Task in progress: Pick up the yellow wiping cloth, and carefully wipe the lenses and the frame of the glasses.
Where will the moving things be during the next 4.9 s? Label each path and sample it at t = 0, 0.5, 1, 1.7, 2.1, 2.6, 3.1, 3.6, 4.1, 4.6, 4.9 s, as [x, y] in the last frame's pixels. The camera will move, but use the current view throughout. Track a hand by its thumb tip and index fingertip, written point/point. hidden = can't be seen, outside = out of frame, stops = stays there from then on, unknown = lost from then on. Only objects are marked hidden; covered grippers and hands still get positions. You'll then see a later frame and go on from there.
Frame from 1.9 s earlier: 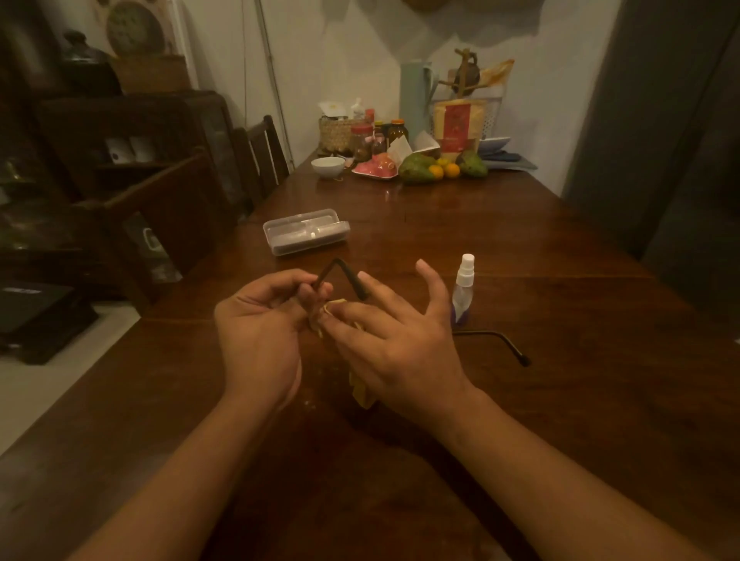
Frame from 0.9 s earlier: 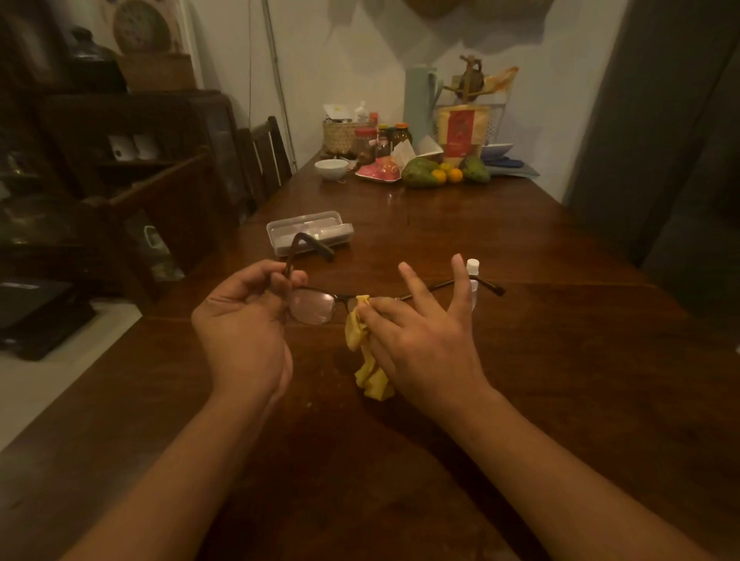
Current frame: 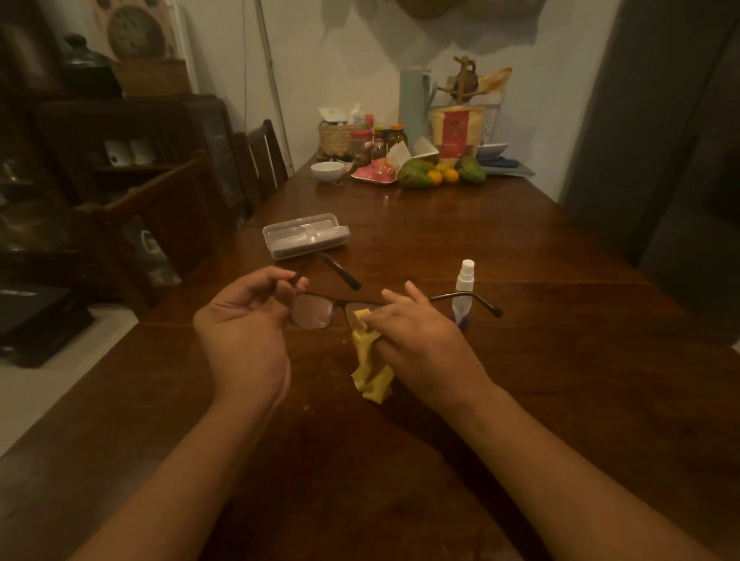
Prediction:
dark-framed glasses: [341, 303] [339, 309] [336, 307] [366, 283] [368, 294] [374, 304] [357, 301] [384, 300] [387, 297] [392, 296] [380, 302]
yellow wiping cloth: [369, 359] [341, 364] [325, 376] [344, 345] [354, 353] [355, 368] [345, 371] [361, 358] [372, 366] [376, 365] [393, 371]
left hand: [292, 283]/[294, 268] [302, 298]/[306, 278] [281, 281]/[282, 265] [306, 283]/[306, 276] [297, 288]/[304, 278] [306, 286]/[312, 281] [289, 279]/[291, 266] [325, 295]/[332, 290] [320, 303]/[330, 288] [334, 305]/[347, 282] [310, 300]/[326, 290]
right hand: [378, 339]/[365, 315] [344, 347]/[339, 327] [336, 374]/[325, 353] [358, 327]/[332, 308] [367, 330]/[339, 315] [360, 331]/[331, 321] [350, 337]/[333, 343] [368, 320]/[352, 314] [361, 326]/[358, 324] [367, 325]/[359, 325] [384, 335]/[370, 332]

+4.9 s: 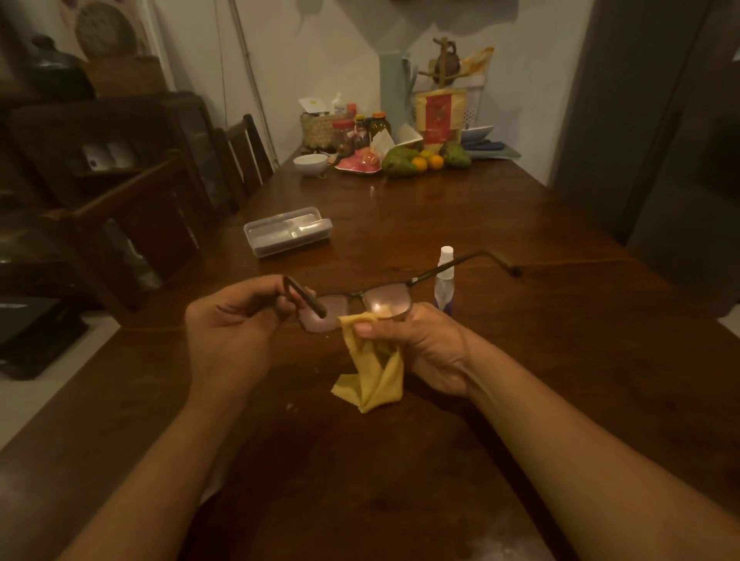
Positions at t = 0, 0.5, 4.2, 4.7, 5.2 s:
dark-framed glasses: [355, 295] [341, 285] hidden hidden [351, 310]
yellow wiping cloth: [372, 363] [379, 341] [384, 344] [387, 347] [388, 351]
left hand: [285, 297]/[297, 285] [273, 292]/[277, 274] unknown
right hand: [361, 328]/[349, 325] [373, 294]/[371, 297] [374, 300]/[383, 254] [372, 310]/[379, 257] [370, 320]/[374, 270]

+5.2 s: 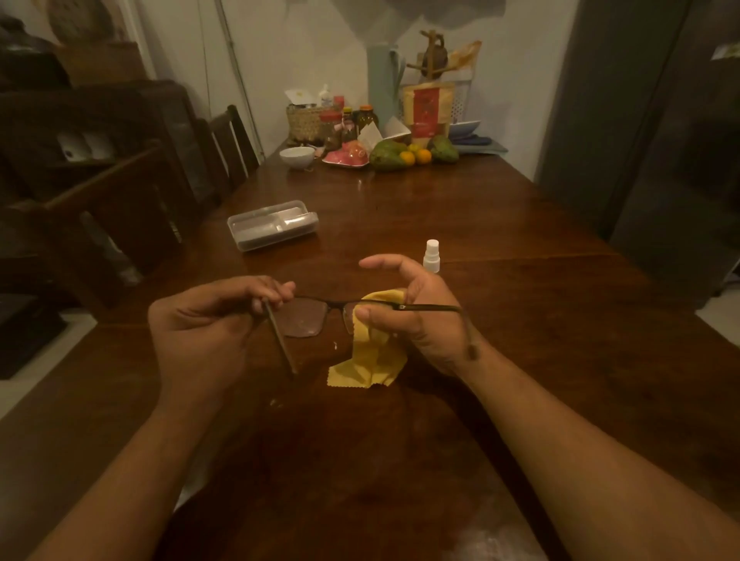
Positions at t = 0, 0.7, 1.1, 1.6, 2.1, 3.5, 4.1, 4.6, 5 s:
dark-framed glasses: [335, 304] [274, 286] [291, 286] [304, 294] [319, 302] [327, 320] [352, 375] [348, 385] [345, 393]
yellow wiping cloth: [373, 346] [373, 354] [364, 326] [341, 326] [353, 321] [352, 341] [327, 361] [334, 363] [323, 363]
left hand: [272, 294]/[272, 291] [220, 275]/[218, 262] [219, 269]/[221, 255] unknown
right hand: [355, 315]/[359, 263] [380, 353]/[362, 312] [367, 310]/[361, 296] [352, 326]/[333, 279] [360, 338]/[340, 280] [393, 318]/[331, 288] [335, 352]/[310, 292] [335, 346]/[310, 308] [322, 372]/[304, 311]

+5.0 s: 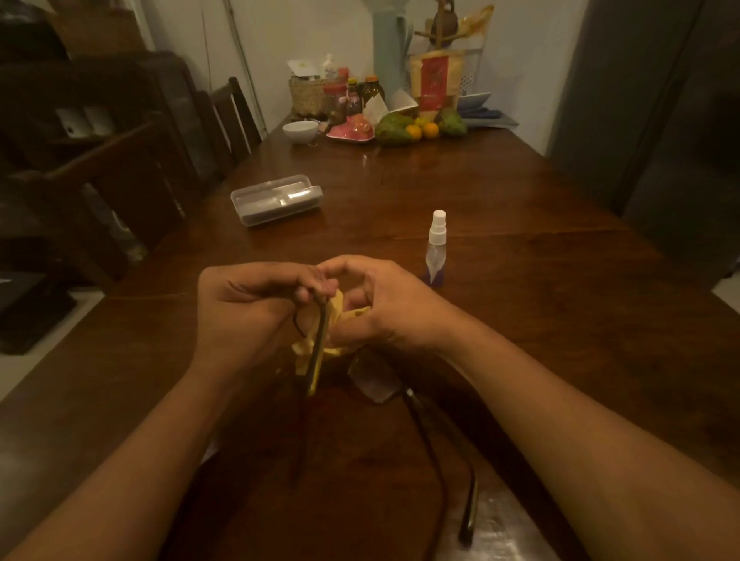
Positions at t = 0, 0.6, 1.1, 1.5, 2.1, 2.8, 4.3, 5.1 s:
dark-framed glasses: [350, 360] [367, 354] [372, 330] [375, 352] [354, 310] [358, 316] [375, 342] [282, 277]
yellow wiping cloth: [328, 332] [325, 333] [347, 317] [328, 340] [372, 294] [389, 295] [393, 306] [368, 286]
left hand: [311, 287]/[322, 280] [318, 289]/[333, 282] [310, 287]/[320, 280] [316, 294]/[336, 289] [292, 280]/[305, 264] [271, 318]/[299, 318] [389, 305]/[373, 327] [290, 281]/[283, 277]
right hand: [327, 340]/[309, 280] [332, 315]/[321, 265] [350, 323]/[342, 277] [330, 330]/[315, 280] [366, 290]/[362, 261] [376, 280]/[371, 269] [379, 280]/[374, 235] [357, 245]/[355, 243]

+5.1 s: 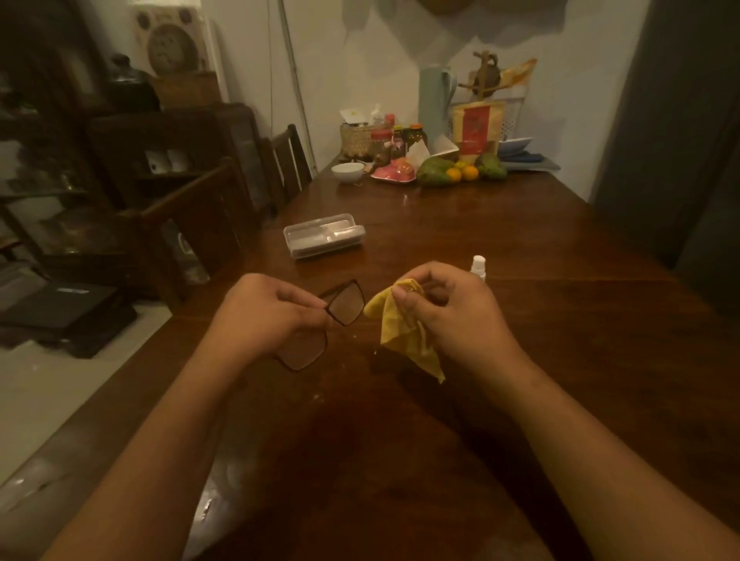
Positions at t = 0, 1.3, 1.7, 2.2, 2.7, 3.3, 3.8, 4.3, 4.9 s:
dark-framed glasses: [327, 311] [351, 290] [345, 291] [343, 292] [343, 297] [344, 298] [348, 300] [346, 301] [354, 309]
yellow wiping cloth: [404, 325] [352, 358] [352, 363] [333, 356] [339, 369] [341, 371] [338, 352] [340, 372] [348, 368]
left hand: [333, 316]/[328, 311] [351, 290]/[350, 287] [345, 288]/[345, 288] [347, 288]/[342, 288] [347, 292]/[343, 291] [348, 292]/[343, 290] [350, 292]/[344, 290] [348, 291]/[344, 290] [356, 320]/[358, 292]
right hand: [396, 287]/[394, 285] [351, 342]/[334, 309] [362, 348]/[340, 326] [345, 364]/[330, 345] [350, 361]/[328, 339] [354, 351]/[342, 334] [343, 363]/[326, 346] [347, 368]/[326, 346] [365, 337]/[353, 322]

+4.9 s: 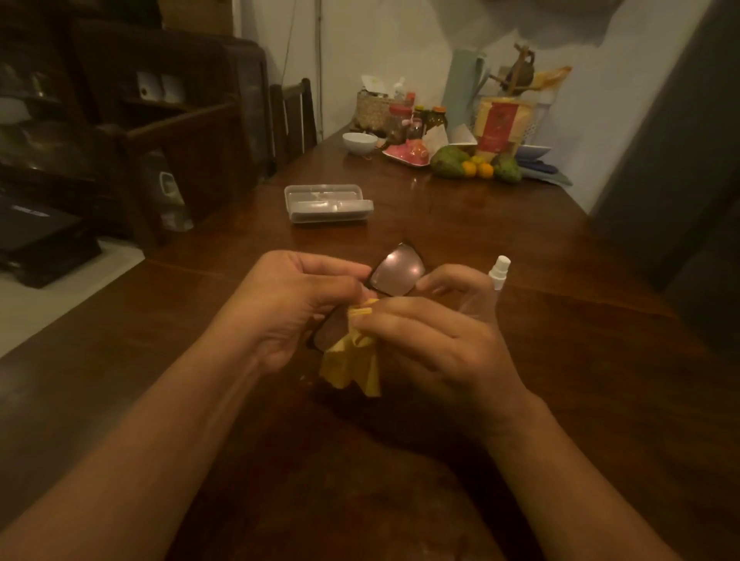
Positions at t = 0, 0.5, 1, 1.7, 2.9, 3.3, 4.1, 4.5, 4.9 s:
yellow wiping cloth: [353, 355] [393, 319] [396, 318] [388, 333] [408, 318] [388, 321] [393, 317] [392, 324] [400, 329]
left hand: [372, 303]/[375, 272] [374, 302]/[382, 284] [367, 303]/[377, 286] [363, 302]/[377, 282] [366, 280]/[372, 251] [371, 287]/[384, 258] [373, 286]/[389, 254] [373, 291]/[387, 258] [373, 291]/[380, 258]
right hand: [378, 324]/[366, 304] [410, 298]/[398, 270] [417, 287]/[406, 252] [409, 303]/[395, 281] [428, 276]/[411, 266] [424, 278]/[388, 266] [423, 279]/[380, 277] [422, 283]/[377, 284] [425, 279]/[384, 281]

